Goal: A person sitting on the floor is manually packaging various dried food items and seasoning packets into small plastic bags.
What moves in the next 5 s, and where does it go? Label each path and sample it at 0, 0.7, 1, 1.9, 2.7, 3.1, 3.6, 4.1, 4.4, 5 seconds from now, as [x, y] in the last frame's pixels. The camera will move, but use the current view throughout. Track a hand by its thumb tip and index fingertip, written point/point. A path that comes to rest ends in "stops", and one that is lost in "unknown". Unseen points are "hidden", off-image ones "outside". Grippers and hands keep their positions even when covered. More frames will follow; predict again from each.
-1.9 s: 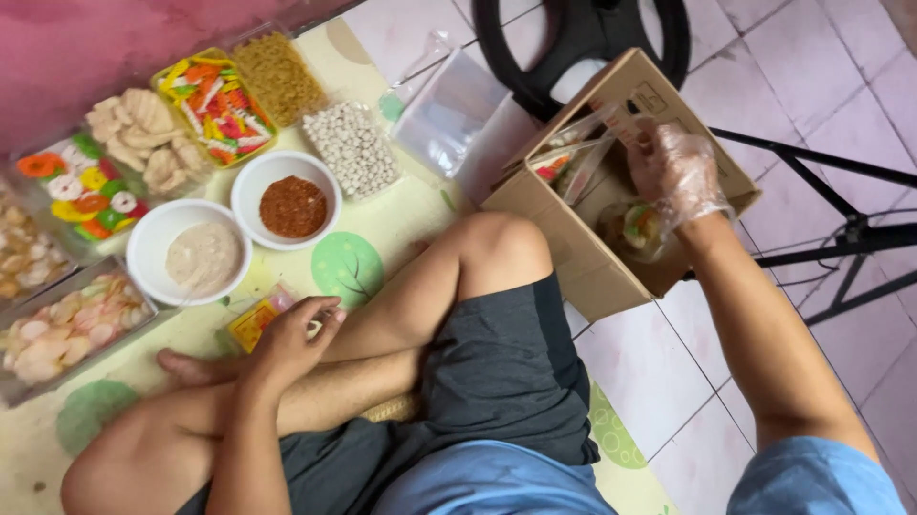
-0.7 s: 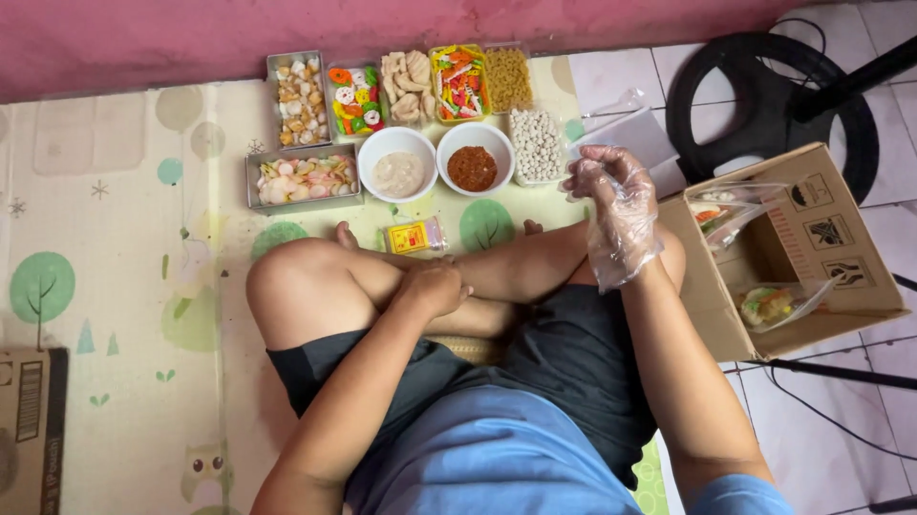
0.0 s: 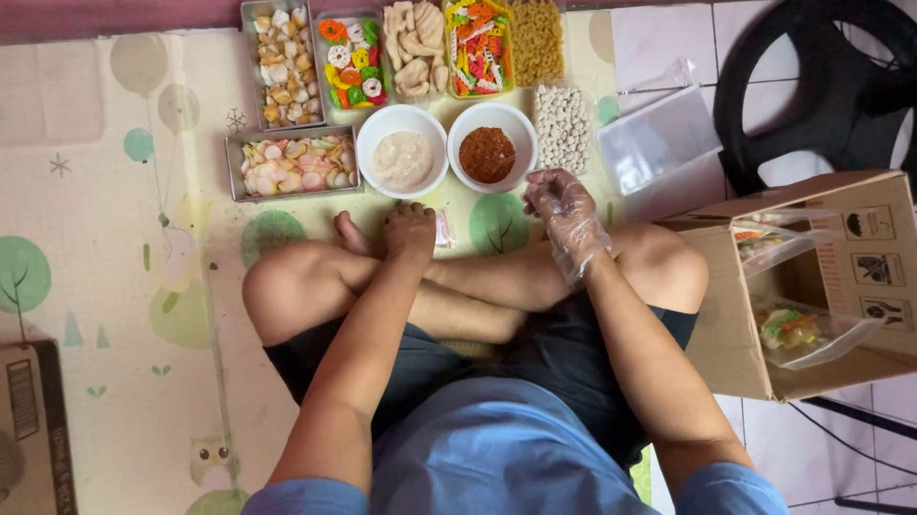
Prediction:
yellow-labeled pack of zip bags: [433, 229] [447, 215] [455, 218] [464, 206] [470, 209] [471, 210] [472, 210] [473, 201] stops
left hand: [426, 230]/[424, 214] [454, 246]/[437, 198] [456, 241]/[448, 206] [466, 227]/[466, 184] [469, 227]/[482, 187] [473, 227]/[478, 178] [487, 234]/[475, 172] [449, 192]/[450, 193] [437, 197]/[437, 199] [433, 191]/[441, 192]
right hand: [528, 187]/[527, 179] [492, 204]/[493, 201] [488, 209]/[491, 206] [498, 193]/[495, 189] [488, 208]/[496, 206] [489, 200]/[494, 201] [480, 206]/[482, 200] [492, 195]/[495, 187] [485, 198]/[494, 191] [487, 197]/[488, 193]

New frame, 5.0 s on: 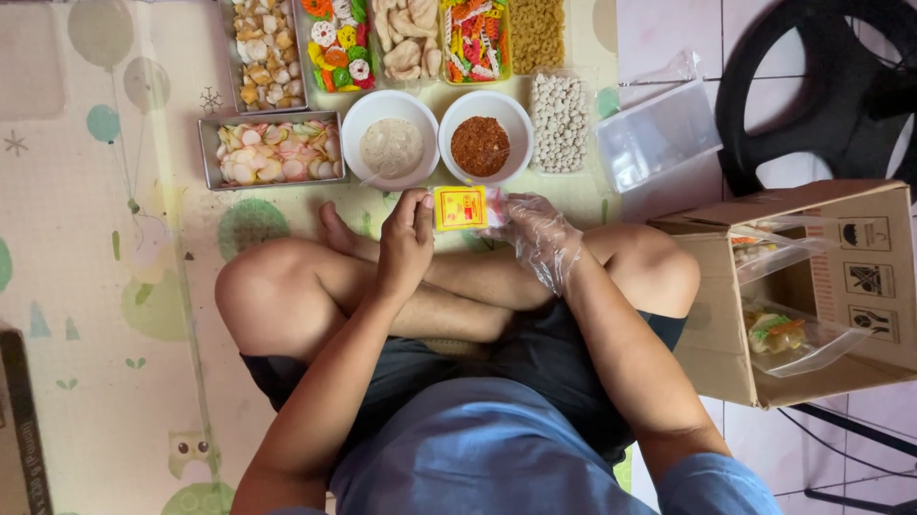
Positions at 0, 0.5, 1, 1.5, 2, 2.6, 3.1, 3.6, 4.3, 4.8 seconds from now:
yellow-labeled pack of zip bags: [461, 207] [458, 209] [459, 222] [468, 222] [446, 210] [397, 210] [383, 211] [389, 211] [410, 217] [401, 218]
small clear zip bags with pink strip: hidden hidden hidden hidden [497, 209] [473, 206] [455, 209] stops
left hand: [423, 195]/[432, 196] [419, 200]/[423, 200] [425, 208]/[418, 211] [435, 209]/[437, 212] [416, 194]/[413, 203] [364, 193]/[364, 201] [360, 195]/[361, 202] [359, 195]/[361, 205] [381, 202]/[385, 207] [368, 198]/[371, 201]
right hand: [480, 204]/[482, 198] [479, 203]/[476, 199] [465, 221]/[453, 203] [489, 215]/[481, 202] [497, 201]/[498, 196] [487, 198]/[486, 198] [471, 201]/[478, 206] [464, 207]/[478, 204] [462, 203]/[455, 199] [448, 222]/[453, 205]

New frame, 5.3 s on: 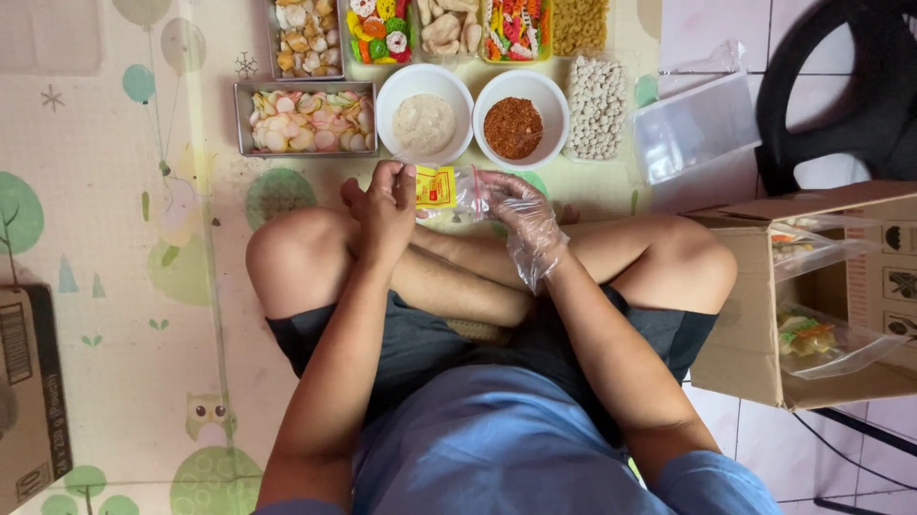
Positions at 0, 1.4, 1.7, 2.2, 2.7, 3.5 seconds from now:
yellow-labeled pack of zip bags: [436, 187] [452, 203] [453, 203] [458, 208] [453, 203] [448, 223]
left hand: [415, 170]/[408, 172] [462, 225]/[463, 181] [461, 225]/[463, 180] [467, 227]/[470, 186] [454, 224]/[450, 174] [484, 244]/[442, 186]
right hand: [474, 191]/[480, 171] [483, 207]/[482, 190] [477, 205]/[477, 190] [475, 206]/[474, 197] [484, 197]/[482, 193] [478, 193]/[487, 185]

